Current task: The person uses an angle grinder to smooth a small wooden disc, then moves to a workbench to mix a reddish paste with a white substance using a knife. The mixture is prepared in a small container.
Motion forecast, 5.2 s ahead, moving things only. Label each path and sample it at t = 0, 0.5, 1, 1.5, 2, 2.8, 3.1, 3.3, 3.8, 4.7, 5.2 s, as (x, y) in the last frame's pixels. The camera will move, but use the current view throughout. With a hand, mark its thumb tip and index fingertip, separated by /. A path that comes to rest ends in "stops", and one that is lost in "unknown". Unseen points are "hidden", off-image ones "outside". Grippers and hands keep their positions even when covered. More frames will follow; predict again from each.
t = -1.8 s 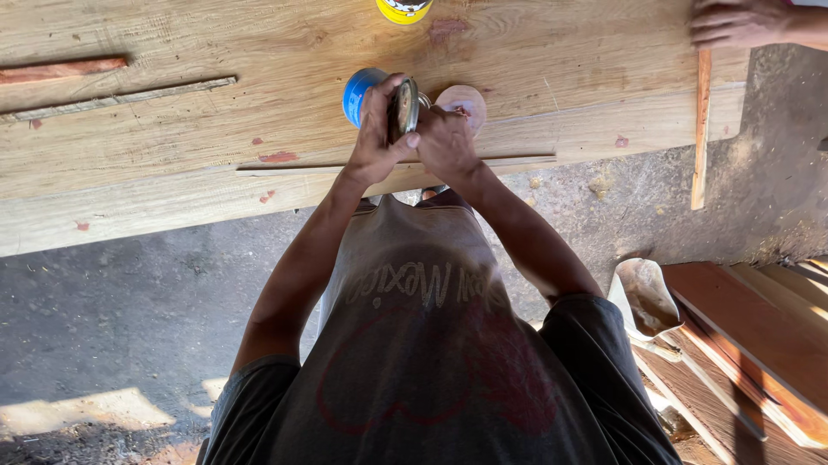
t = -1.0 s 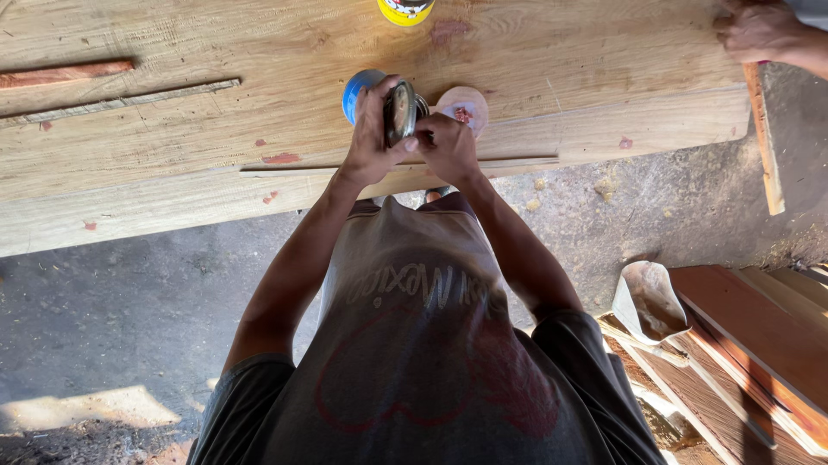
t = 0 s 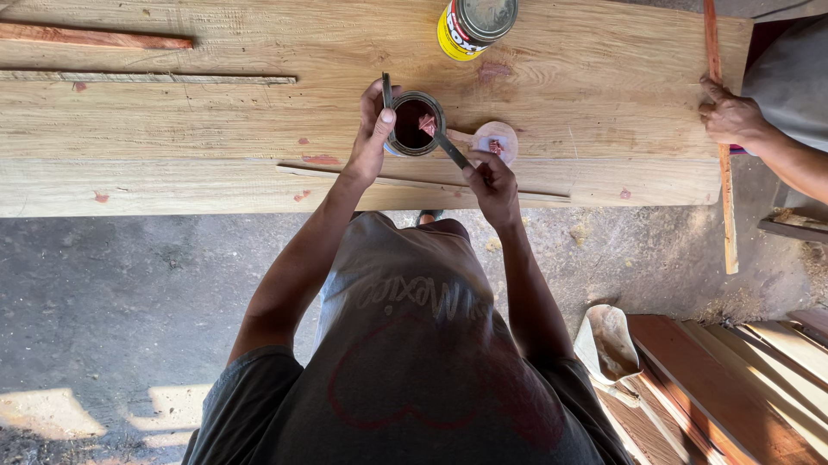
blue-labelled epoxy can: (410, 125) (410, 125) (410, 125) (410, 125) (391, 107) (362, 105) stops
metal can lid with pink smears: (387, 97) (367, 107) (402, 125) (424, 119) (398, 105) (362, 96) stops
small metal knife: (452, 151) (446, 152) (486, 160) (520, 167) (519, 170) (528, 175) (507, 180) (483, 176) stops
small round mixing dish with handle: (494, 143) (494, 143) (494, 143) (494, 143) (494, 143) (495, 148) (461, 153) stops
left hand: (386, 114)/(384, 81) (364, 122)/(367, 91) (422, 145)/(387, 98) (444, 147)/(434, 85) (421, 128)/(417, 73) (465, 152)/(472, 132) (429, 157)/(431, 156) (429, 158)/(431, 154) (421, 164)/(426, 158) stops
right hand: (466, 172)/(467, 160) (447, 177)/(452, 162) (496, 185)/(492, 176) (528, 184)/(530, 171) (524, 190)/(521, 176) (536, 194)/(531, 181) (516, 190)/(515, 180) (496, 186)/(494, 175) (494, 179)/(492, 171) (488, 182)/(484, 178) (493, 189)/(484, 172)

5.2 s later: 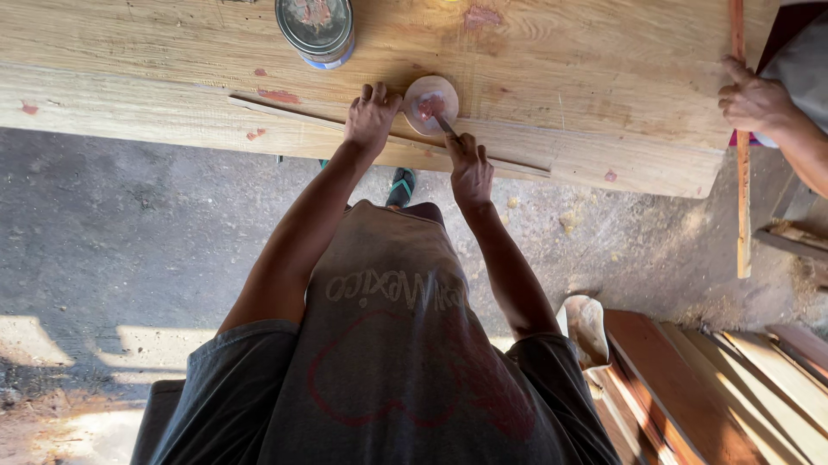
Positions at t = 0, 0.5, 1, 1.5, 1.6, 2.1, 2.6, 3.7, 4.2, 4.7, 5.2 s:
small metal knife: (448, 129) (468, 151) (363, 225) (236, 374) (220, 382) (247, 374) (240, 355) hidden (268, 371) (229, 398) (238, 388)
small round mixing dish with handle: (431, 106) (373, 140) (247, 260) (208, 375) (212, 377) (213, 376) (216, 364) (209, 375) (192, 398) (176, 428) (189, 423)
left hand: (388, 109)/(392, 104) (355, 174)/(344, 166) (274, 280)/(270, 276) (222, 384)/(244, 368) (224, 387)/(247, 372) (229, 378)/(256, 374) (229, 369)/(257, 367) (226, 380)/(255, 375) (216, 397)/(246, 384) (203, 426)/(233, 413) (210, 423)/(243, 411)
right hand: (461, 149)/(452, 128) (475, 175)/(479, 157) (382, 242)/(376, 227) (264, 375)/(247, 376) (252, 383)/(231, 386) (279, 376)/(259, 377) (281, 358)/(258, 359) (316, 348)/(287, 352) (287, 371)/(268, 369) (268, 394)/(246, 399) (265, 384)/(249, 391)

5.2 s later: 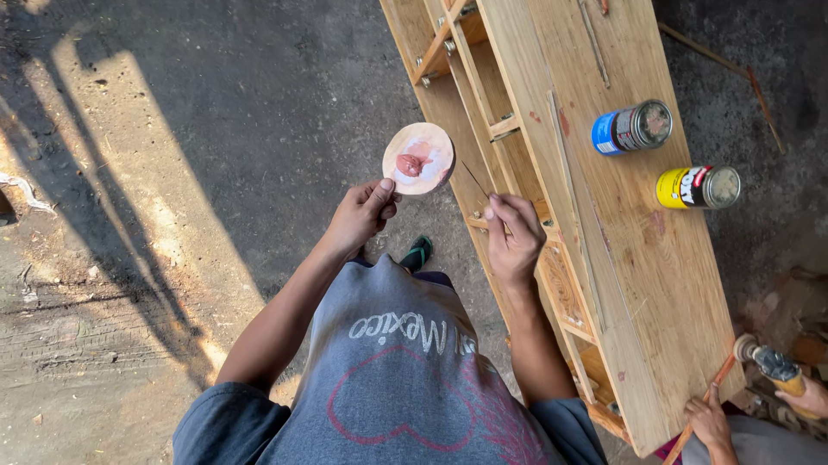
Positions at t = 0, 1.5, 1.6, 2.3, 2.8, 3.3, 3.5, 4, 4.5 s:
small metal knife: (480, 185) (475, 213) (472, 212) (470, 203) (449, 225) (470, 208) (451, 195) (469, 204) (482, 207)
small round mixing dish with handle: (419, 158) (427, 164) (428, 167) (414, 164) (419, 170) (417, 178) (417, 175) stops
left hand: (389, 178)/(398, 203) (405, 188)/(400, 190) (406, 188)/(401, 189) (390, 188)/(385, 192) (388, 187)/(395, 212) (387, 196)/(392, 218) (387, 195)/(396, 216) stops
right hand: (491, 205)/(493, 194) (488, 225)/(489, 216) (488, 222)/(488, 209) (492, 221)/(489, 205) (463, 235)/(462, 222) (491, 232)/(484, 215) (472, 226)/(467, 208) (484, 228)/(479, 212) (488, 233)/(495, 215)

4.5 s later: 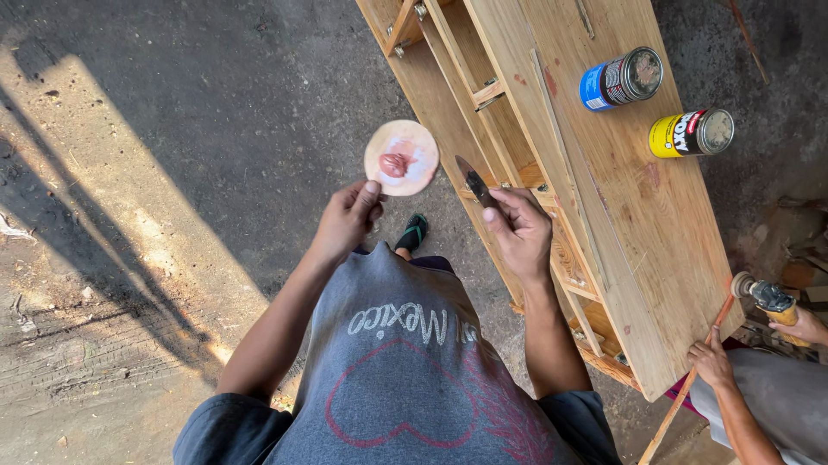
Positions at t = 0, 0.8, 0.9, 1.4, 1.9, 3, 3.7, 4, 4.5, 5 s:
small metal knife: (479, 187) (467, 183) (469, 189) (494, 198) (503, 207) (470, 221) (484, 187) (501, 250) (519, 299) (517, 346)
small round mixing dish with handle: (401, 158) (418, 171) (413, 169) (440, 185) (433, 187) (412, 175) (404, 174) (340, 167) (262, 196) (261, 237)
left hand: (374, 183)/(384, 202) (389, 193)/(396, 214) (381, 195)/(389, 216) (408, 201)/(413, 220) (399, 203)/(395, 224) (383, 194)/(381, 199) (375, 188)/(370, 193) (343, 185)/(324, 190) (277, 226)/(263, 222) (271, 264)/(251, 267)
right hand: (488, 213)/(493, 193) (483, 205)/(477, 191) (489, 212)/(481, 198) (497, 208)/(495, 194) (519, 218)/(516, 206) (490, 232)/(494, 224) (505, 219)/(500, 205) (502, 270)/(508, 261) (518, 325)/(524, 318) (514, 364)/(520, 359)

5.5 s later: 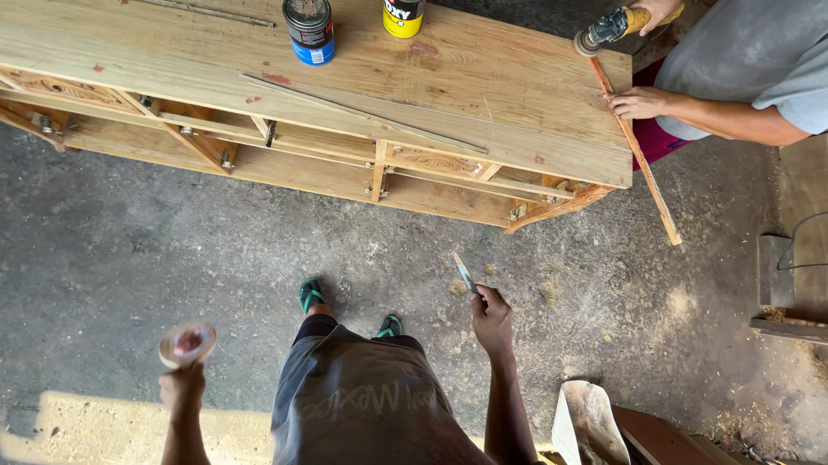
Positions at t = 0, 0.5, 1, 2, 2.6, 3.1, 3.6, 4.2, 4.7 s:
blue-labelled epoxy can: (309, 30) (309, 30) (309, 30) outside outside stops
metal can lid with pink smears: (305, 8) (305, 8) (305, 8) outside stops
yellow-labelled epoxy can: (404, 15) (404, 15) (404, 15) (404, 15) outside outside (162, 40) stops
small metal knife: (467, 278) (391, 203) (391, 153) (414, 114) (434, 109) (368, 40) (192, 18) (181, 43) (179, 46)
small round mixing dish with handle: (188, 344) (223, 165) (318, 98) (352, 85) stops
left hand: (202, 353)/(178, 368) (211, 186)/(200, 184) (290, 102)/(290, 89) (347, 13)/outside outside (159, 1)/outside outside outside outside
right hand: (477, 296)/(475, 286) (396, 221)/(397, 212) (394, 170)/(396, 166) (409, 123)/(413, 123) (428, 126)/(431, 123) (364, 61)/(368, 50) (205, 32)/(203, 16) (181, 55)/(185, 53) (182, 53)/(188, 57)

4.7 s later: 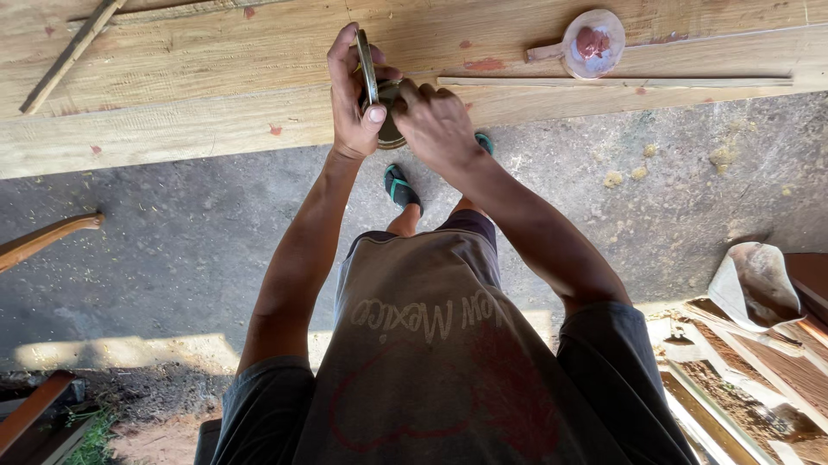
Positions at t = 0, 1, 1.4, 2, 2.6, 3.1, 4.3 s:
greyish metal can lid: (367, 68) (358, 63) (327, 37) (298, 43) (284, 57) (304, 96) (569, 69)
small metal knife: (404, 110) (408, 127) (406, 114) (402, 123) (395, 123) (542, 82) (637, 58)
left hand: (380, 115)/(350, 30) (378, 101)/(336, 24) (337, 65)/(305, 17) (307, 66)/(283, 33) (291, 80)/(274, 52) (330, 129)/(268, 75) (582, 100)/(572, 44)
right hand: (403, 114)/(410, 116) (401, 130)/(400, 120) (429, 142)/(432, 128) (415, 151)/(420, 130) (409, 150)/(414, 127) (543, 119)/(545, 94) (640, 82)/(647, 57)

